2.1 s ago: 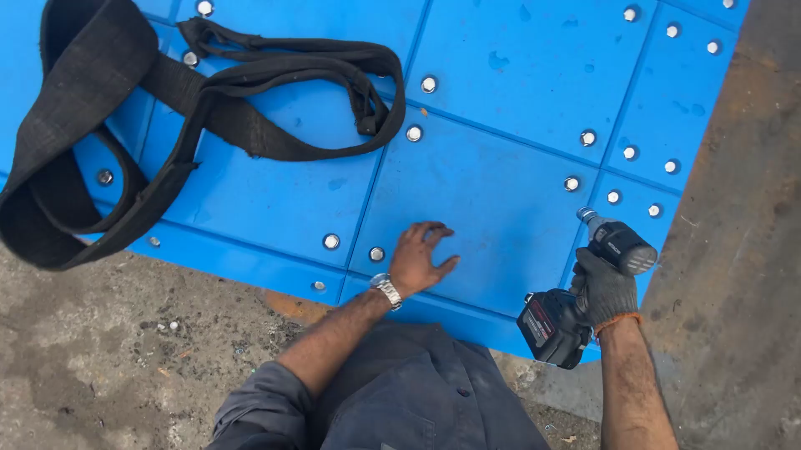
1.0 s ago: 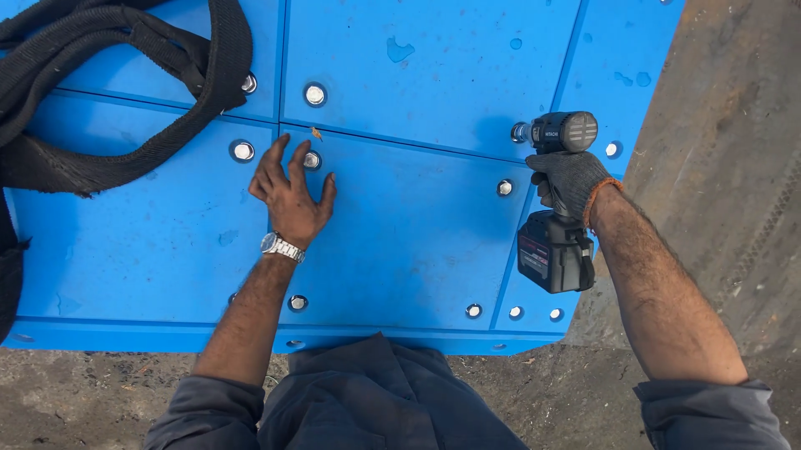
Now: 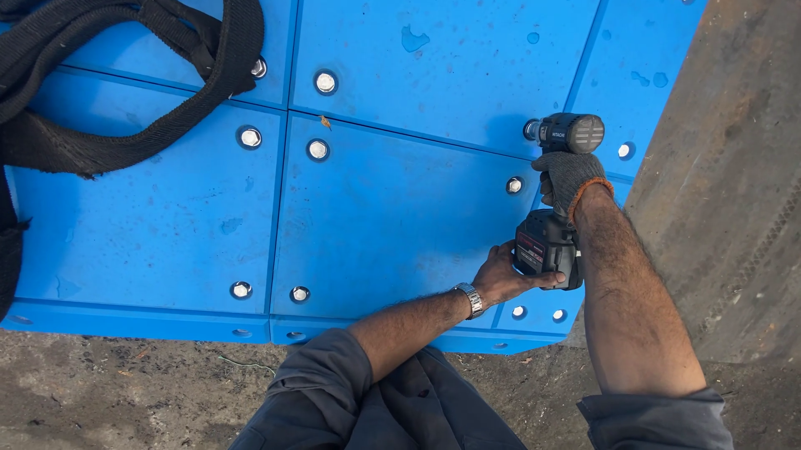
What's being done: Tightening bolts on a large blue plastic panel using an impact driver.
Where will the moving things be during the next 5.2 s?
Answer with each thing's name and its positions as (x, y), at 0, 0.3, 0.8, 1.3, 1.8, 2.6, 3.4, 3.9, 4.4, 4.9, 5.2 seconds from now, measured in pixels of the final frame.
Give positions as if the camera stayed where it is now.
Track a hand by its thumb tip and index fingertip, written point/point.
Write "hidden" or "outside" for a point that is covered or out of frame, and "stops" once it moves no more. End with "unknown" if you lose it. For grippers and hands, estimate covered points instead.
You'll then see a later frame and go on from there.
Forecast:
black cordless impact driver: (566, 146) (562, 141) (562, 141) (561, 143) (567, 149) (534, 190) (541, 205) stops
left hand: (557, 290)/(526, 249) (557, 279)/(514, 251) (552, 281)/(519, 249) (551, 283)/(514, 248) (548, 289)/(511, 253) (515, 319)/(482, 282) (532, 328)/(499, 291) stops
right hand: (536, 165)/(540, 171) (534, 161)/(536, 168) (535, 162)/(535, 169) (531, 164)/(533, 167) (534, 164)/(535, 173) (503, 203)/(506, 210) (513, 216)/(516, 218) stops

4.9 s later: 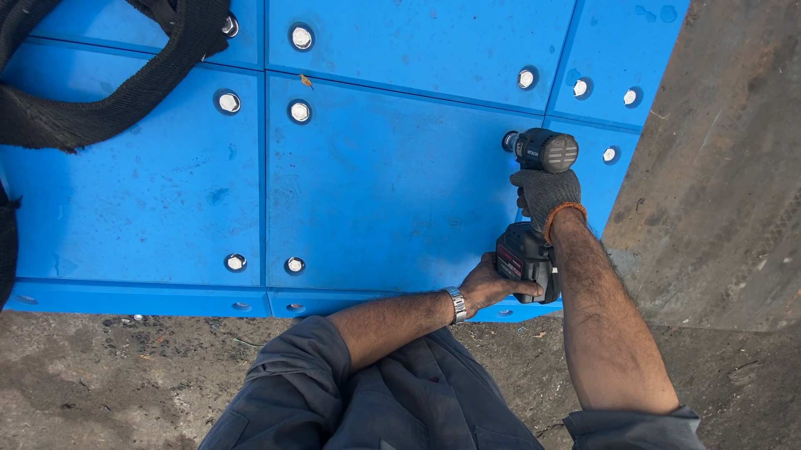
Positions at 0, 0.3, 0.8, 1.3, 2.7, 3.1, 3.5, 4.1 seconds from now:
black cordless impact driver: (543, 162) (543, 163) (532, 157) (539, 156) (535, 229) stops
left hand: (539, 294)/(501, 259) (539, 294)/(502, 260) (530, 288)/(496, 255) (522, 297)/(509, 268) (523, 348)/(515, 326) (524, 351)/(519, 327) (526, 348)/(520, 323) (526, 347)/(518, 319)
right hand: (514, 180)/(520, 184) (513, 181)/(520, 182) (503, 176)/(508, 178) (507, 173)/(506, 176) (506, 240)/(510, 243) stops

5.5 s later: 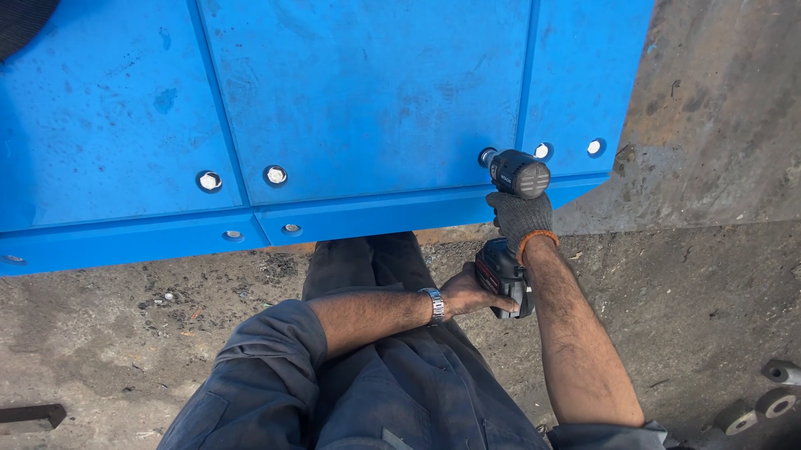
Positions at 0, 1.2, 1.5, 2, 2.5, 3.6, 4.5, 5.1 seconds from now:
black cordless impact driver: (517, 186) (447, 221) (445, 191) (448, 172) (450, 160) (451, 164) stops
left hand: (513, 312)/(495, 275) (454, 337)/(417, 287) (456, 314)/(419, 272) (455, 302)/(442, 264) (498, 289)/(486, 262) (489, 292)/(473, 264) (489, 293)/(468, 262) (488, 291)/(475, 265)
right hand: (490, 199)/(496, 198) (423, 237)/(431, 238) (416, 210)/(422, 210) (421, 193)/(425, 196) (429, 185)/(438, 193) (424, 186)/(434, 186) stops

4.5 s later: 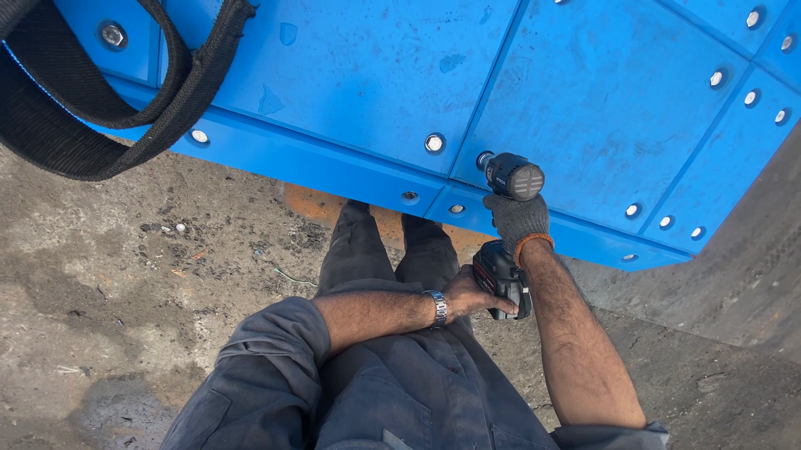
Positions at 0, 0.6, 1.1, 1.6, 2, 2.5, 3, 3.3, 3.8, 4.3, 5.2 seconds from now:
black cordless impact driver: (512, 189) (513, 188) (531, 185) (540, 153) (545, 119) (560, 127) (572, 141) (567, 149) (569, 145) (568, 155) (559, 156)
left hand: (512, 314)/(492, 280) (514, 313)/(499, 284) (506, 309)/(486, 266) (513, 285)/(480, 237) (510, 254)/(475, 216) (544, 268)/(532, 248) (565, 276)/(551, 250) (503, 277)/(473, 236) (486, 261)/(449, 221) (521, 284)/(495, 248) (530, 288)/(494, 250)
right hand: (486, 202)/(492, 204) (486, 200)/(493, 203) (497, 196)/(503, 198) (505, 165)/(510, 172) (510, 132)/(513, 140) (529, 147)/(534, 153) (540, 159)/(546, 169) (531, 153)/(529, 160) (531, 143)/(530, 151) (534, 162)/(538, 165) (527, 168)/(530, 173)

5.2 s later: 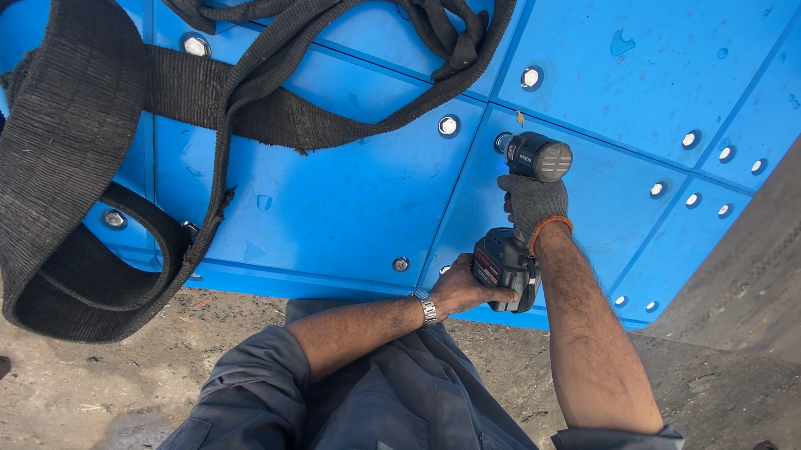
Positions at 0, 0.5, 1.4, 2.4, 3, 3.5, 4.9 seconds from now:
black cordless impact driver: (533, 169) (535, 164) (537, 171) (557, 118) (557, 117) (550, 113) (571, 112)
black lifting sling strap: (210, 94) (210, 94) (210, 94) (210, 94) (185, 75) (153, 60) (167, 69)
left hand: (514, 302)/(479, 263) (517, 297)/(480, 259) (523, 305)/(488, 260) (546, 270)/(516, 229) (401, 134)/(425, 109) (398, 107)/(399, 70) (410, 111)/(410, 79)
right hand: (501, 183)/(505, 187) (501, 178)/(506, 181) (502, 186)/(506, 189) (517, 139)/(523, 148) (516, 132)/(520, 144) (530, 137)/(544, 131) (545, 141)/(560, 137)

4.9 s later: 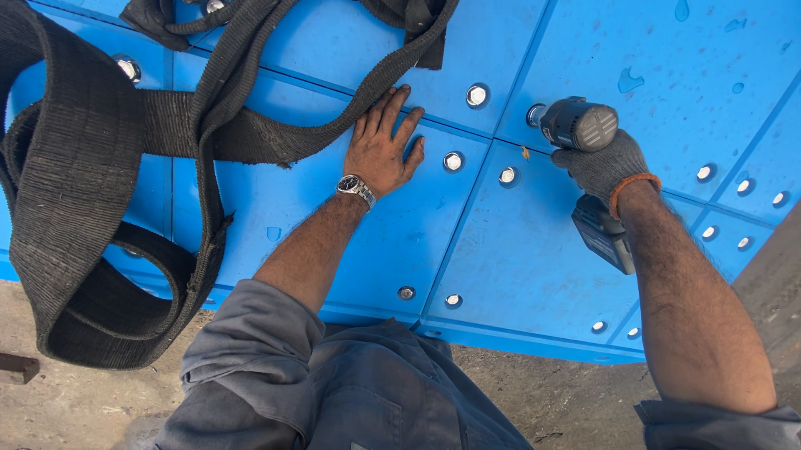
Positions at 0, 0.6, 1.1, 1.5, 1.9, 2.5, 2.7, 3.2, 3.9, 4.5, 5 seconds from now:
black cordless impact driver: (581, 135) (580, 134) (581, 135) (575, 154) (524, 122) (524, 97) (536, 93) stops
right hand: (555, 164)/(570, 159) (554, 164)/(570, 157) (557, 166)/(571, 158) (541, 181)/(552, 174) (502, 150)/(517, 142) (535, 117)/(538, 90) (522, 124)/(539, 99) (518, 130)/(534, 95) stops

